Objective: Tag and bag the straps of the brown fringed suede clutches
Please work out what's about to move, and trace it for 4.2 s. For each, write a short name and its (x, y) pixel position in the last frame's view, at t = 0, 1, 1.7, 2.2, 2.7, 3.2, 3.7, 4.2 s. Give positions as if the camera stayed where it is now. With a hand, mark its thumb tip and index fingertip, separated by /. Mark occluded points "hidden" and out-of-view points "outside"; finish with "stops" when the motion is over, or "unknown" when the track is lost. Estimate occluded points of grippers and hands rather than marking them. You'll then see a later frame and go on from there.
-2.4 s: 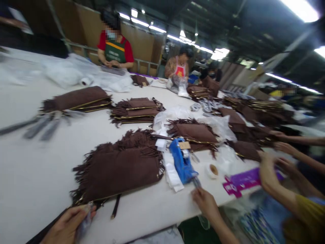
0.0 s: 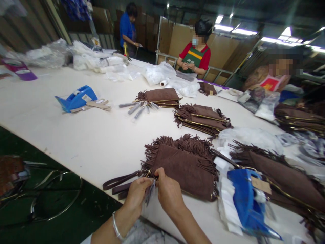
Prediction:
short clear plastic sleeve: (150, 192) (151, 197) (152, 207) (153, 215) (157, 218) (154, 222) (153, 219) (161, 203)
piece of clear tape: (154, 178) (153, 185) (154, 191) (155, 193) (155, 195) (156, 197) hidden hidden
left hand: (154, 181)/(153, 183) (154, 185)/(148, 180) (155, 190)/(149, 185) (154, 191)/(150, 186) (155, 192)/(152, 192) (158, 195)/(155, 198) unknown
right hand: (162, 185)/(156, 177) (158, 188)/(154, 190) (156, 196)/(154, 194) (156, 197)/(155, 196) (156, 200)/(155, 196) (157, 204)/(153, 196) (151, 207)/(155, 196) (244, 224)/(239, 215)

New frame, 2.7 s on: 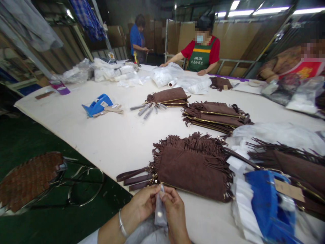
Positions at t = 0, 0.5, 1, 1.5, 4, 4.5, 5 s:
short clear plastic sleeve: (160, 209) (158, 210) (154, 207) (160, 194) hidden hidden (161, 191)
right hand: (162, 193)/(161, 190) (162, 197)/(160, 190) (157, 199)/(162, 191) (261, 231)/(256, 221) unknown

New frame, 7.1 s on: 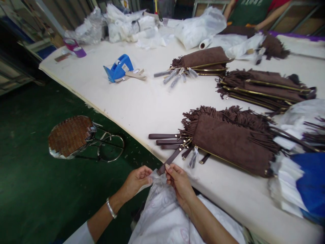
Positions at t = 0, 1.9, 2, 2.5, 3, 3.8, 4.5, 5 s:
long clear plastic sleeve: (151, 180) (154, 182) (155, 181) (163, 164) (171, 158) (180, 152) (185, 151) (183, 151)
left hand: (154, 180)/(152, 175) (173, 161)/(170, 163) (174, 160)/(170, 163) (176, 155)/(172, 158) (185, 146)/(182, 150) (188, 148)/(182, 149) (189, 145)/(186, 147) (190, 143)/(186, 144)
right hand: (167, 165)/(169, 173) (186, 155)/(184, 150) (186, 153)/(183, 150) (189, 148)/(185, 150) (189, 147)/(184, 149) (195, 144)/(191, 147) (195, 143)/(193, 151) (190, 149)/(184, 153)

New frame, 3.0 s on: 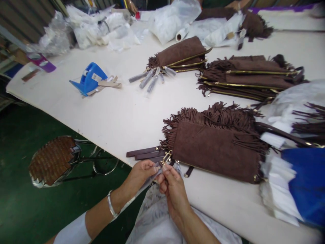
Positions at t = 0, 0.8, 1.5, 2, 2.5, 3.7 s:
long clear plastic sleeve: (145, 186) (155, 176) (161, 172) (160, 172) (160, 169) (160, 173)
left hand: (159, 168)/(158, 171) (163, 169)/(159, 170) (165, 164)/(164, 165) (166, 161)/(164, 161) (164, 160)/(164, 161) (169, 157)/(167, 164)
right hand: (164, 168)/(162, 168) (171, 163)/(169, 165) (172, 161)/(171, 169) (167, 169)/(163, 171) (163, 167)/(161, 173) (164, 170)/(163, 172)

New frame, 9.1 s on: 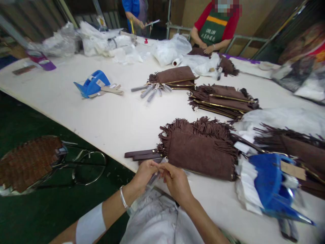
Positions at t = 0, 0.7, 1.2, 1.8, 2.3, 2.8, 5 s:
long clear plastic sleeve: (151, 180) (151, 181) (152, 182) (152, 185) (153, 194) (153, 196) (151, 201)
piece of clear tape: (160, 166) (159, 168) (161, 167) (163, 166) (163, 172) (164, 173) (163, 177)
right hand: (166, 171)/(157, 168) (166, 171)/(157, 168) (165, 171)/(160, 166) (172, 173)/(164, 162) (166, 170)/(167, 173) (173, 178)/(168, 175) (168, 172)/(165, 181)

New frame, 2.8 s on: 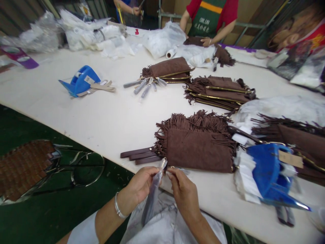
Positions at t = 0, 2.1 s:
right hand: (171, 176)/(167, 173) (166, 170)/(163, 179)

